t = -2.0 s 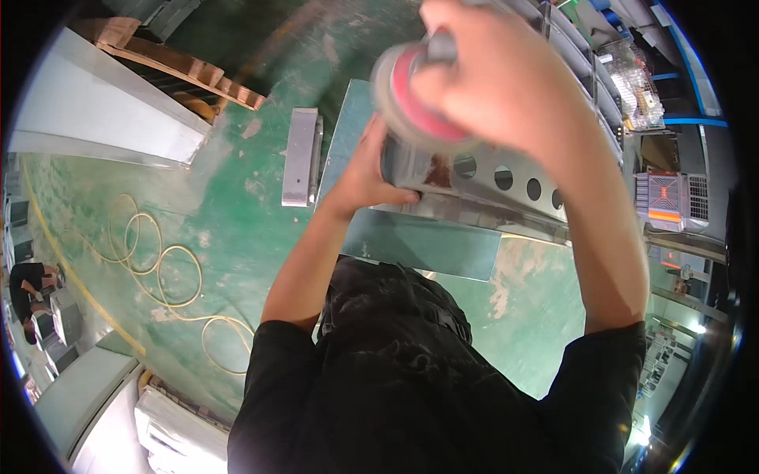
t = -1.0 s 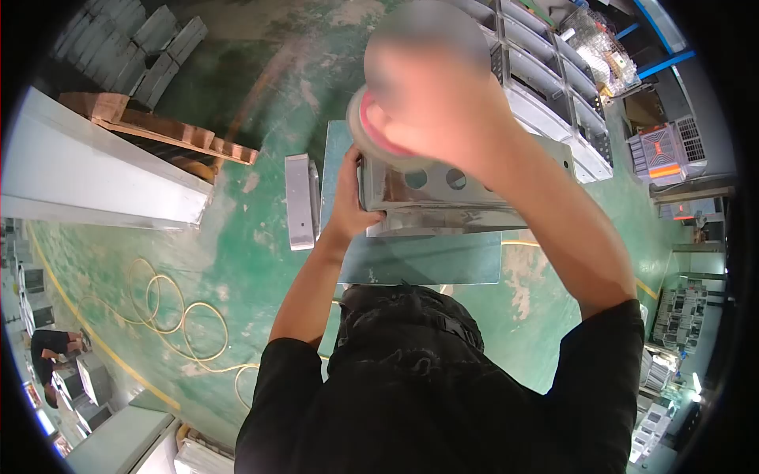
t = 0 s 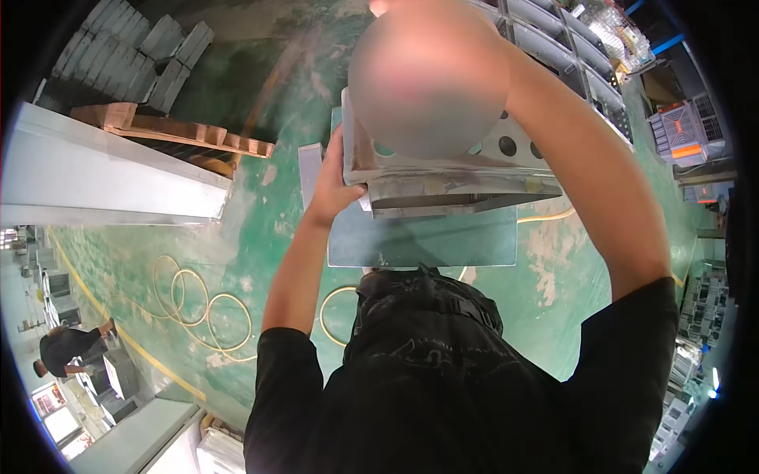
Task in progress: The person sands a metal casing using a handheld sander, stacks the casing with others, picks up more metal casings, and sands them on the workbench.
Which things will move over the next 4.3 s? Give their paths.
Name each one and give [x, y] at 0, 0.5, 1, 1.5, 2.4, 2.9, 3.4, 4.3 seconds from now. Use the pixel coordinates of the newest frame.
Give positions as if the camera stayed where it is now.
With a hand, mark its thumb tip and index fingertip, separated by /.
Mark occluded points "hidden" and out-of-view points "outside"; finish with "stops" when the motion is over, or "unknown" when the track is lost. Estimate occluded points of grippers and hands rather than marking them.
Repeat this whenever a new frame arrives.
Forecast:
red and grey handheld air sander: [409, 77] [335, 111] [397, 114] [586, 152] [595, 156] [582, 139] [571, 118] [552, 276]
grey metal casing with holes and cutouts: [448, 164] [433, 173] [424, 172] [441, 159] [447, 149] [421, 166] [436, 157] [516, 162]
left hand: [366, 190]/[349, 130] [374, 187]/[352, 128] [356, 171]/[331, 128] [339, 187]/[328, 145] [337, 191]/[332, 149] [317, 201]/[314, 169] [328, 192]/[325, 154] [446, 202]/[412, 75]
right hand: [394, 50]/[395, 39] [335, 77]/[343, 60] [402, 90]/[385, 76] [595, 143]/[598, 128] [606, 133]/[593, 132] [590, 126]/[600, 120] [576, 89]/[581, 90] [560, 265]/[564, 261]

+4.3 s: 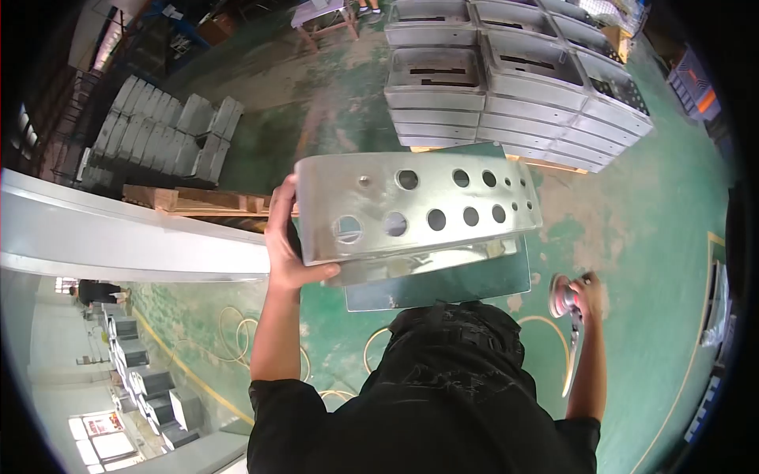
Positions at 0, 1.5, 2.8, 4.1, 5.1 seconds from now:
red and grey handheld air sander: [568, 297] [558, 218] [561, 211] [558, 225] [553, 222]
grey metal casing with holes and cutouts: [415, 211] [515, 225] [476, 237] [486, 236] [486, 238]
left hand: [340, 265]/[296, 176] [511, 255]/[519, 188] [488, 199]/[464, 201] [484, 199]/[467, 203] [479, 199]/[459, 204]
right hand: [575, 284]/[580, 278] [573, 204]/[564, 207] [567, 215]/[568, 203] [568, 219]/[563, 213] [567, 218]/[560, 215]

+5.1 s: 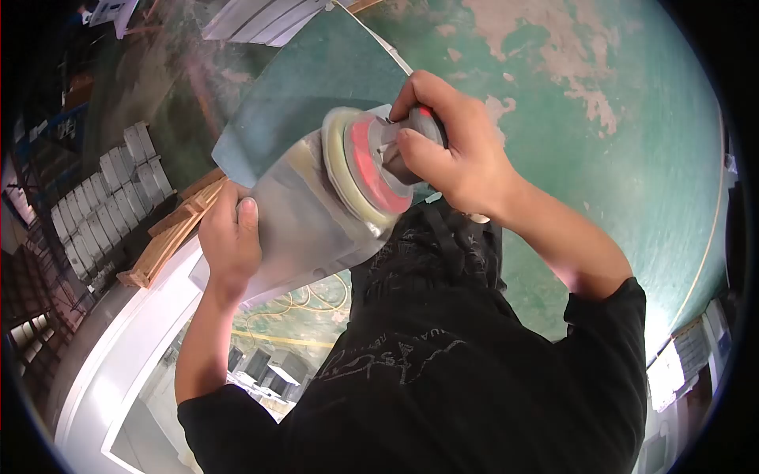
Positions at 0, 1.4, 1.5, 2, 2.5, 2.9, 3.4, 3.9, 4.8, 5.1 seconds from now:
red and grey handheld air sander: [382, 160] hidden hidden hidden [316, 283] [270, 208] [187, 286] [193, 298] [489, 191] [509, 163]
grey metal casing with holes and cutouts: [306, 219] [296, 241] [291, 243] [294, 238] [270, 270] [269, 233] [257, 246] [271, 252] [310, 198] [239, 278]
left hand: [250, 198]/[250, 200] [239, 184]/[245, 183] [238, 184]/[240, 178] [211, 247]/[215, 243] [209, 249]/[217, 252] [198, 233]/[221, 221] [213, 230]/[220, 217] [215, 225]/[229, 215] [217, 230]/[224, 231] [161, 286]/[181, 286]
right hand: [407, 141]/[407, 119] [246, 154]/[246, 126] [228, 169]/[225, 141] [264, 238]/[270, 217] [310, 275]/[295, 254] [237, 195]/[236, 181] [176, 288]/[170, 274] [186, 300]/[180, 288] [474, 152]/[474, 156] [506, 147]/[520, 142]

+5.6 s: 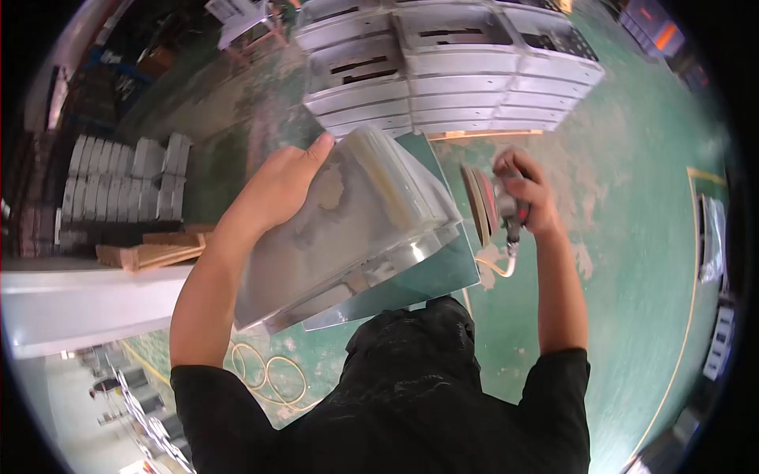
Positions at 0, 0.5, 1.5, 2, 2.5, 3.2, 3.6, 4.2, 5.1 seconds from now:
red and grey handheld air sander: [498, 201] [526, 212] [438, 248] [438, 204] [518, 202] [492, 206] [272, 253] [218, 301] [230, 295]
grey metal casing with holes and cutouts: [350, 231] [397, 228] [364, 272] [385, 267] [394, 256] [367, 262] [351, 271] [306, 284] [310, 291]
left hand: [325, 136]/[299, 186] [405, 104]/[406, 178] [305, 266]/[315, 225] [309, 257]/[307, 225] [310, 253]/[304, 229] [304, 217]/[312, 216] [263, 199]/[317, 203] [283, 205]/[326, 208] [266, 212]/[312, 205]
right hand: [511, 186]/[502, 176] [549, 195]/[533, 179] [470, 252]/[476, 231] [464, 205]/[481, 192] [532, 175]/[519, 176] [504, 172]/[527, 163] [257, 232]/[269, 213] [213, 298]/[215, 282] [225, 296]/[235, 277]

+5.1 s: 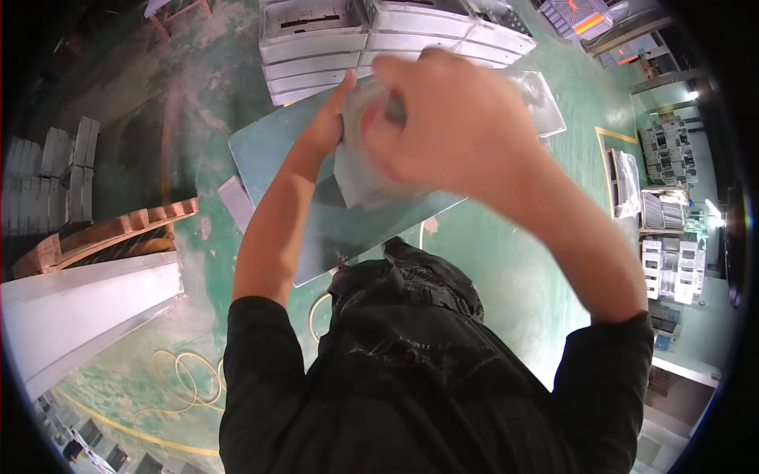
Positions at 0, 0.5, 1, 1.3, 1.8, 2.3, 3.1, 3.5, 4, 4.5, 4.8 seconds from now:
red and grey handheld air sander: [379, 122] [543, 108] [542, 166] [508, 229] [500, 313] [488, 257] [513, 199] [509, 182] [463, 120] [457, 105] [471, 187]
grey metal casing with holes and cutouts: [379, 178] [459, 135] [476, 113] [471, 131] [451, 182] [431, 93] [414, 100] [417, 130] [415, 127] [396, 133] [384, 138]
left hand: [349, 72]/[386, 81] [410, 212]/[338, 110] [312, 44]/[369, 85] [427, 92]/[405, 108] [467, 116]/[448, 146] [352, 83]/[348, 107] [429, 88]/[401, 89] [458, 153]/[433, 143] [359, 166]/[346, 143] [348, 181]/[332, 161] [348, 180]/[333, 163]
right hand: [388, 114]/[399, 93] [548, 81]/[564, 83] [543, 144]/[538, 144] [513, 220]/[522, 222] [508, 299]/[513, 305] [493, 250]/[500, 252] [521, 193]/[523, 194] [511, 186]/[518, 172] [466, 113]/[470, 97] [453, 90]/[463, 88] [475, 184]/[482, 177]

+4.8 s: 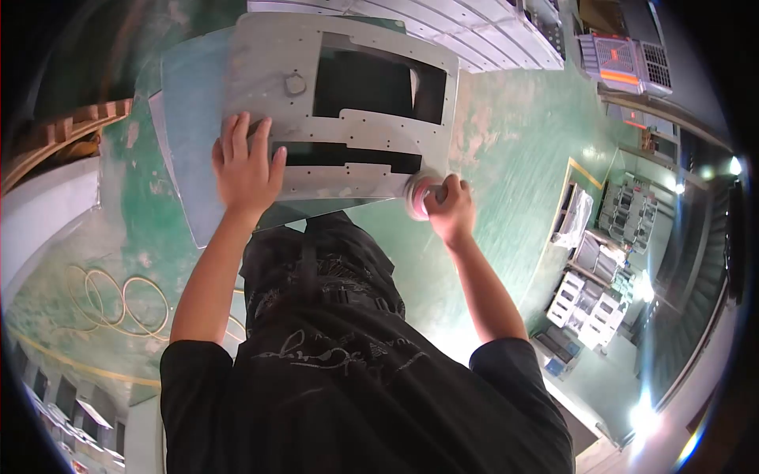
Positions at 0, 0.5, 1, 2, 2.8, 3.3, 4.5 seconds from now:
red and grey handheld air sander: [427, 196] [352, 126] [202, 183] [455, 165] [263, 62] [229, 52] [468, 79]
grey metal casing with holes and cutouts: [344, 113] [304, 122] [299, 133] [336, 125] [253, 133] [242, 133] [373, 100]
left hand: [280, 148]/[268, 121] [218, 152]/[195, 142] [154, 203]/[161, 194] [218, 146]/[222, 154] [216, 158]/[197, 154] [242, 171]/[200, 162] [251, 155]/[212, 142]
right hand: [432, 195]/[443, 190] [351, 113]/[372, 103] [199, 187]/[208, 166] [458, 150]/[470, 154] [255, 51]/[275, 34] [216, 42]/[240, 21] [473, 62]/[485, 65]

